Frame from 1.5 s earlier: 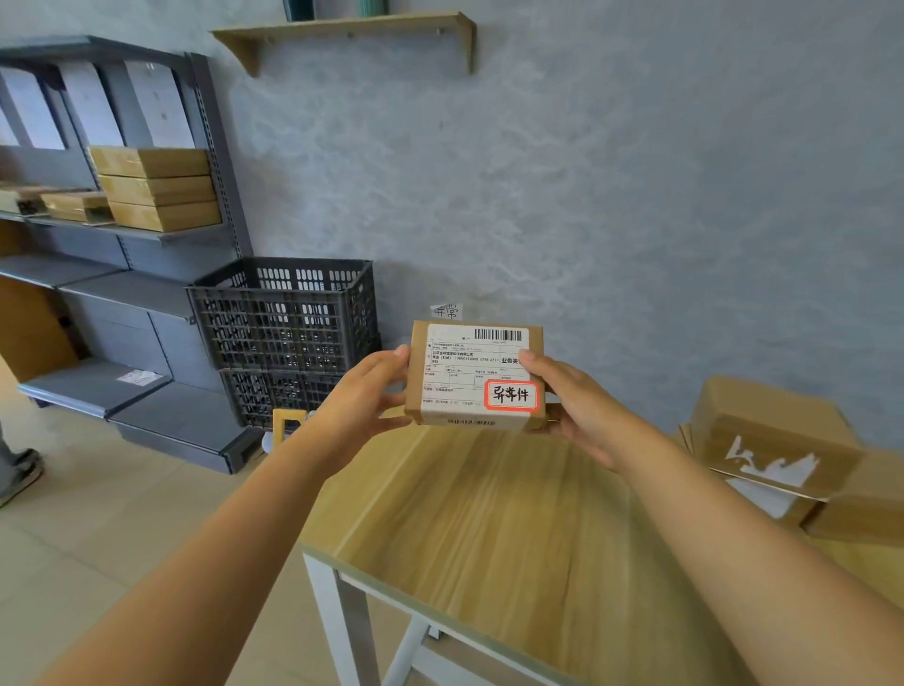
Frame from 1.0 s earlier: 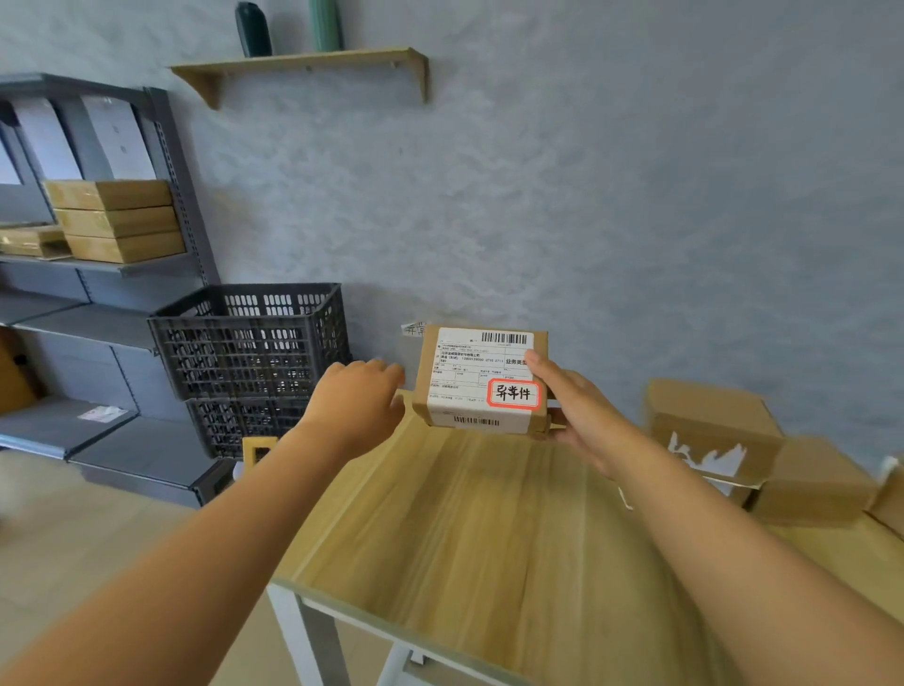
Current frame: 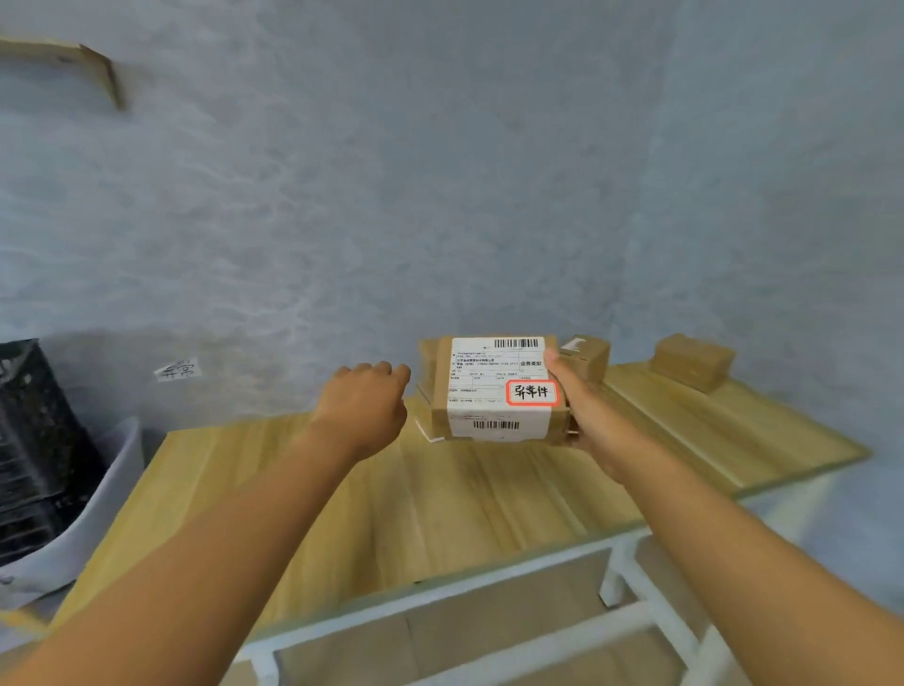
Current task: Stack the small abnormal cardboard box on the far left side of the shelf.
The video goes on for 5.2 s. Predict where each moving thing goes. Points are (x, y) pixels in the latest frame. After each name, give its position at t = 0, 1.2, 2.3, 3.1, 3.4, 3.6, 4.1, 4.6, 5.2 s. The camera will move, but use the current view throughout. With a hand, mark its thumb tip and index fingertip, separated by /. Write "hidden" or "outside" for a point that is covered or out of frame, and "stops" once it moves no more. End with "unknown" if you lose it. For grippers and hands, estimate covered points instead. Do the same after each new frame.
small cardboard box labeled 异常件 (abnormal): (499, 388) hidden outside outside outside outside outside outside hidden
left hand: (399, 390)/(400, 371) outside outside outside outside outside outside outside outside

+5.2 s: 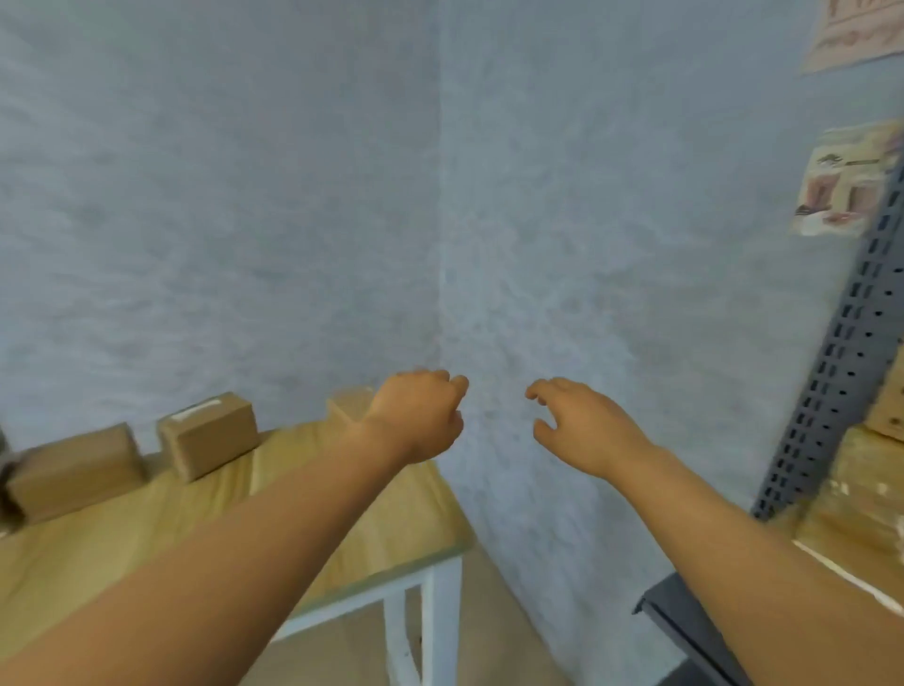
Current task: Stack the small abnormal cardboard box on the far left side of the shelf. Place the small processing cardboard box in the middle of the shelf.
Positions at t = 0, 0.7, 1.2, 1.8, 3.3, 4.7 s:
left hand: (458, 403)/(456, 384) outside/(6, 514) outside outside outside outside
right hand: (534, 417)/(527, 387) (181, 526)/(191, 482) outside outside outside outside

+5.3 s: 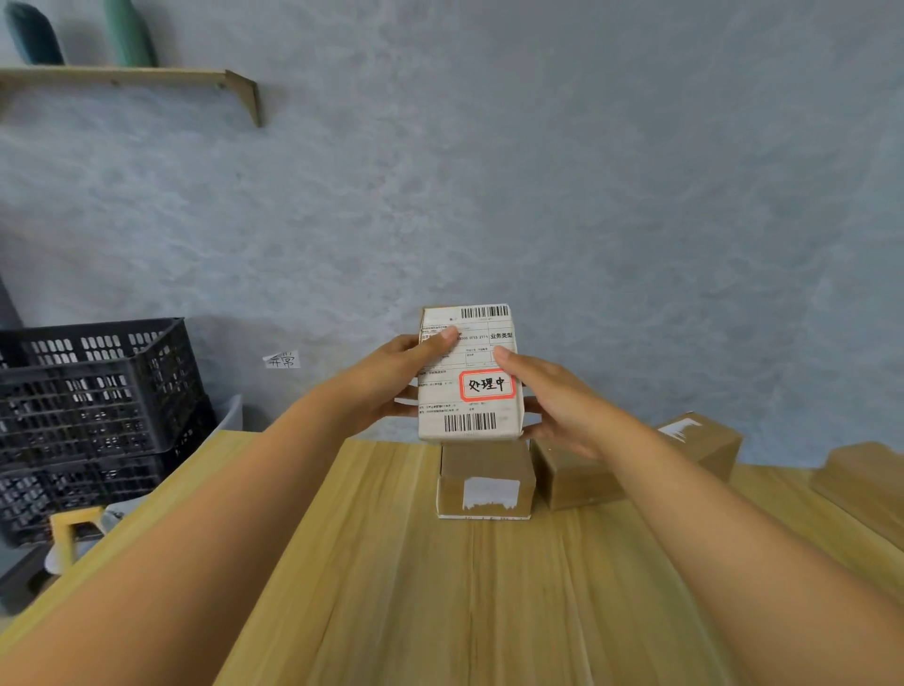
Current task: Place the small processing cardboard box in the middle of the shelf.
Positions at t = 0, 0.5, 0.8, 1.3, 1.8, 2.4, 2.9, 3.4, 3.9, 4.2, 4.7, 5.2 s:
small cardboard box labeled 处理中 (processing): (469, 373) (526, 387) (558, 404) (612, 420) (703, 544) hidden hidden hidden hidden hidden hidden hidden
left hand: (457, 332)/(451, 350) (435, 394)/(431, 374) (464, 412)/(462, 390) (494, 403)/(501, 383) (546, 479)/(560, 458) unknown
right hand: (490, 351)/(474, 366) (555, 360)/(535, 375) (595, 373)/(566, 392) (652, 389)/(618, 416) (776, 533)/(707, 546) unknown

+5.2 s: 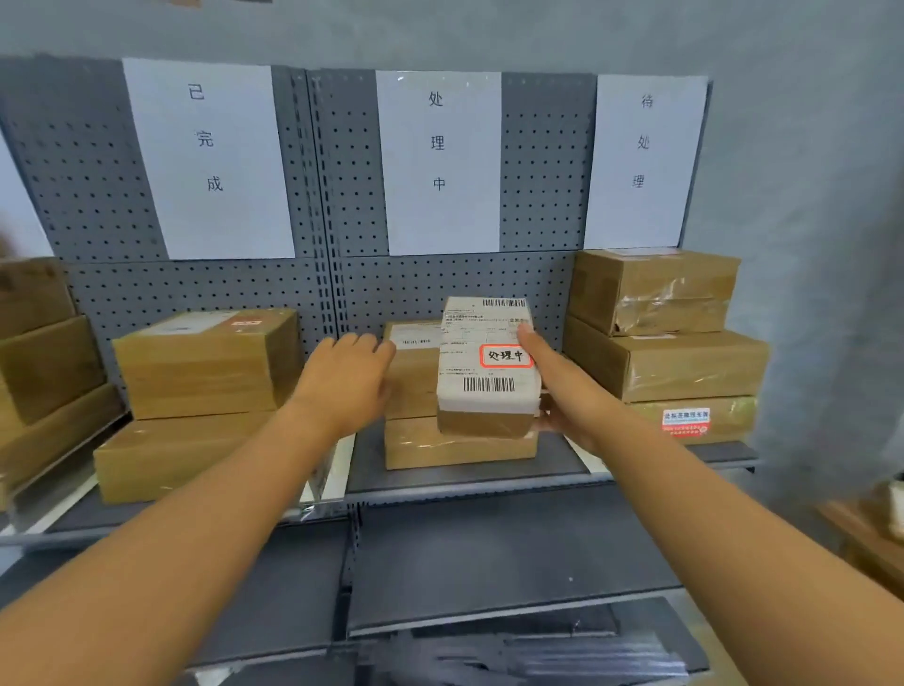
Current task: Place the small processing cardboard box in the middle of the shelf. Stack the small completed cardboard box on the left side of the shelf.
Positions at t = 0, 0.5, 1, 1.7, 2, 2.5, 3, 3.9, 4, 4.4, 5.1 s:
small cardboard box labeled 处理中 (processing): (487, 365) (432, 308) (414, 311) (419, 310) (419, 310) hidden hidden hidden hidden hidden hidden
left hand: (386, 374)/(385, 351) (360, 332)/(357, 311) (347, 321)/(345, 308) (271, 387)/(262, 373) outside unknown
right hand: (518, 326)/(491, 350) (457, 272)/(441, 303) (433, 277)/(426, 304) (347, 348)/(330, 326) (175, 504)/(146, 476) outside unknown

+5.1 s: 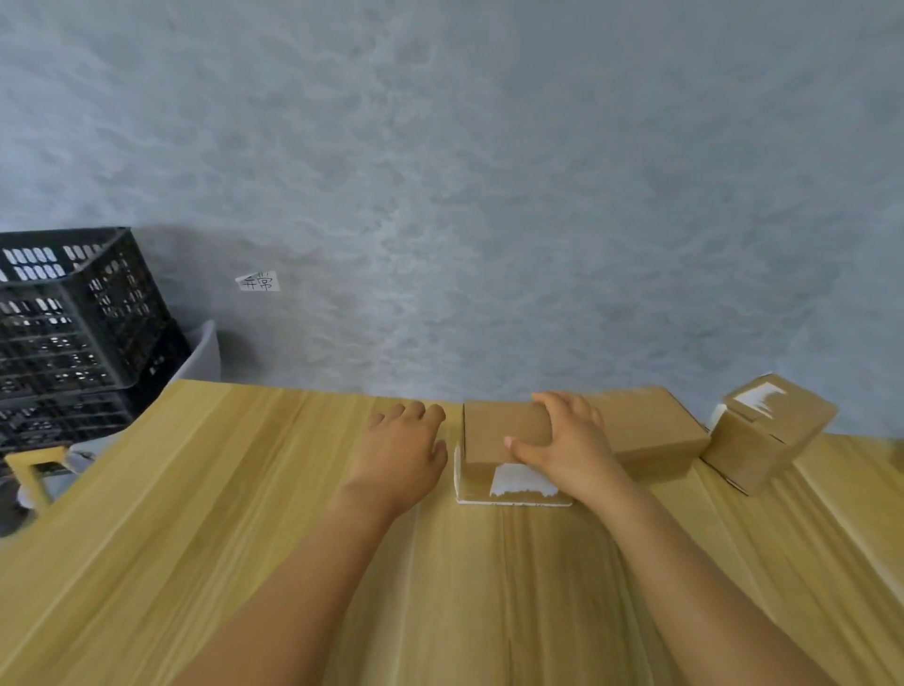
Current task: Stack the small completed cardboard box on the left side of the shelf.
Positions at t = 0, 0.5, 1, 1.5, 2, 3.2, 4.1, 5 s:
small cardboard box labeled 已完成 (completed): (511, 451) (511, 451) (497, 437) (495, 434) (486, 443) (475, 437) (503, 394) (603, 451)
left hand: (442, 433)/(442, 409) (448, 420)/(453, 403) (434, 428)/(435, 411) (415, 425)/(421, 404) (378, 435)/(383, 418) (458, 404)/(461, 389) (423, 408)/(420, 401) (514, 422)/(518, 396)
right hand: (503, 438)/(531, 394) (506, 435)/(556, 397) (507, 429)/(535, 409) (506, 445)/(538, 403) (541, 473)/(501, 402) (467, 410)/(468, 362) (542, 362)/(513, 373) (664, 428)/(613, 438)

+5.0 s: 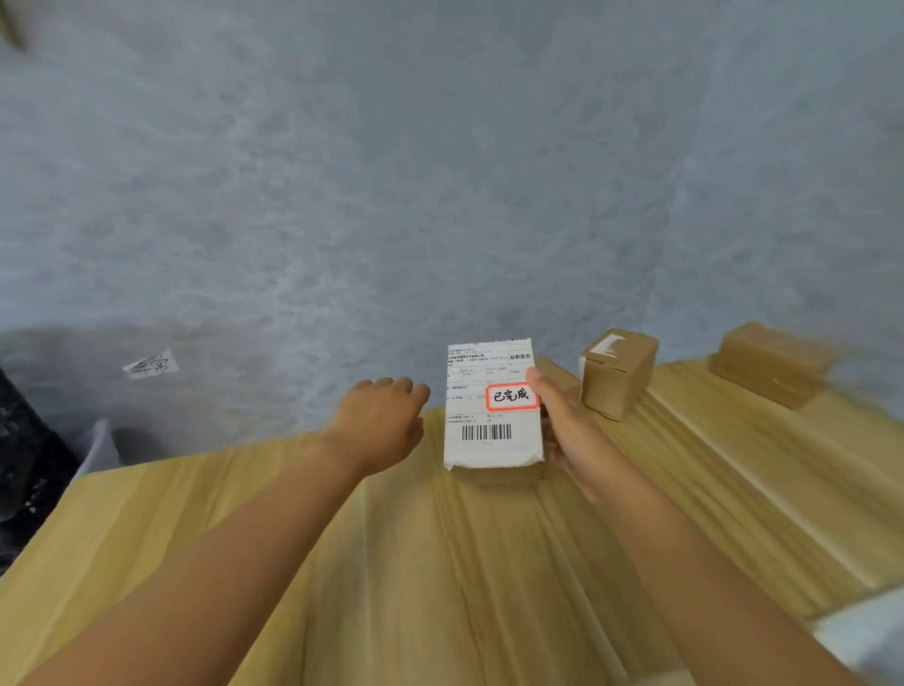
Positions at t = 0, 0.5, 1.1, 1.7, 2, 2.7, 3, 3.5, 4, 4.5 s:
small cardboard box labeled 已完成 (completed): (493, 409) (703, 573) hidden hidden hidden hidden hidden hidden hidden hidden
left hand: (423, 409)/(422, 389) (579, 496)/(577, 467) unknown
right hand: (525, 375)/(495, 394) (814, 560)/(712, 543) unknown

